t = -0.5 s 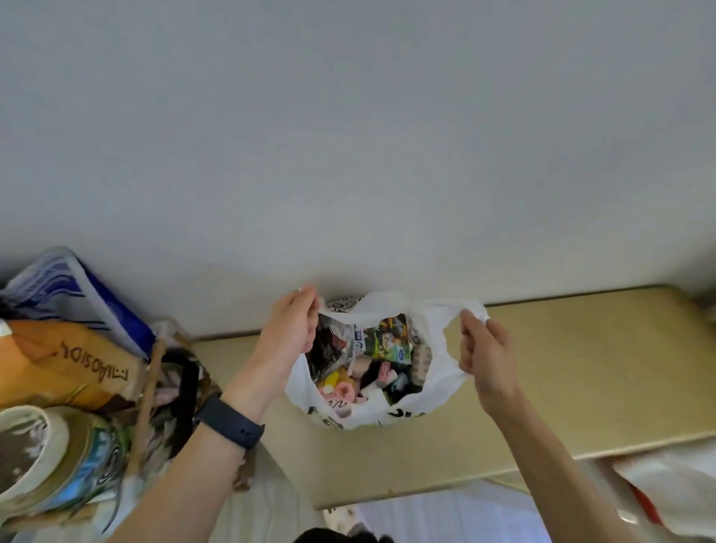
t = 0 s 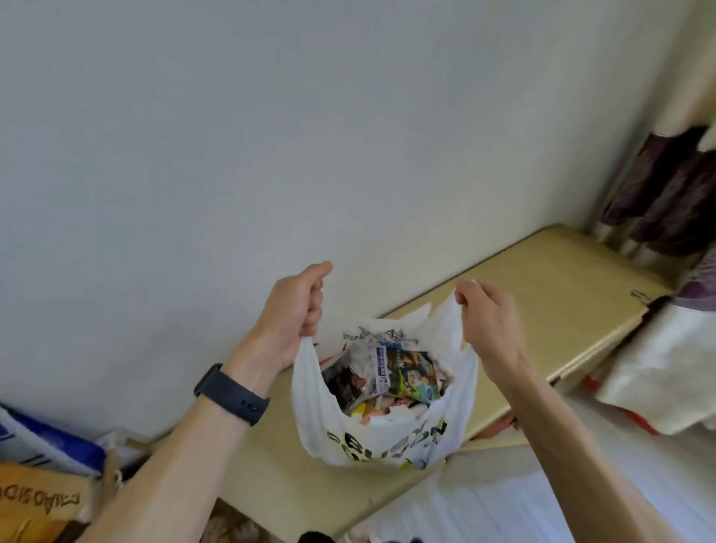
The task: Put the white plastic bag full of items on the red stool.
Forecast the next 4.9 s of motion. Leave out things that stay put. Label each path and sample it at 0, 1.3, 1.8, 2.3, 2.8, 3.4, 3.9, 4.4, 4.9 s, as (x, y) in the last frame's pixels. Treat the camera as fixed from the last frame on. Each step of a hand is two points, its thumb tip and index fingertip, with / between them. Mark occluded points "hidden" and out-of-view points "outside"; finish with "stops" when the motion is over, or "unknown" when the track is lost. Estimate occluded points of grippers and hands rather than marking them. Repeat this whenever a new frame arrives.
white plastic bag full of items: (383, 392) outside hidden hidden hidden hidden hidden hidden hidden
left hand: (330, 265)/(310, 286) outside unknown

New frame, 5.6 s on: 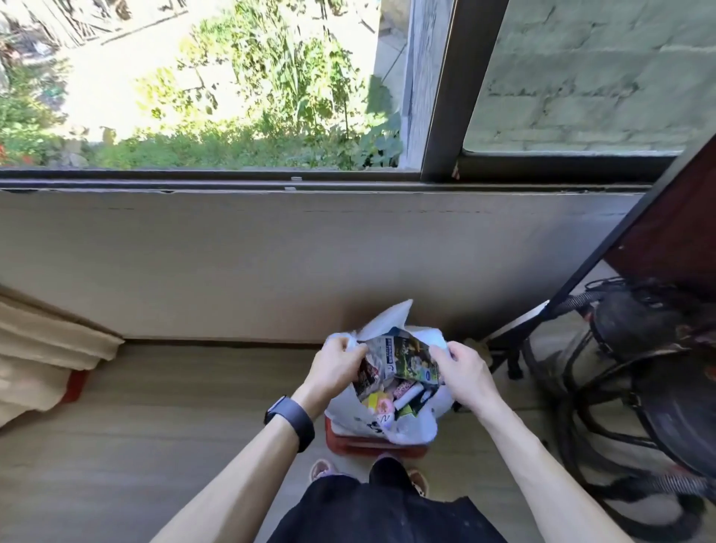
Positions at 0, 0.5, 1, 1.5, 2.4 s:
white plastic bag full of items: (392, 383) (387, 389) (382, 389) (382, 381) (376, 369)
left hand: (363, 347)/(354, 360) (359, 357)/(347, 367) (358, 362)/(359, 360) (370, 376)/(336, 328) (358, 381)/(358, 369)
right hand: (435, 349)/(452, 368) (434, 344)/(441, 363) (416, 353)/(430, 366) (413, 396)/(417, 355) (402, 385)/(398, 355)

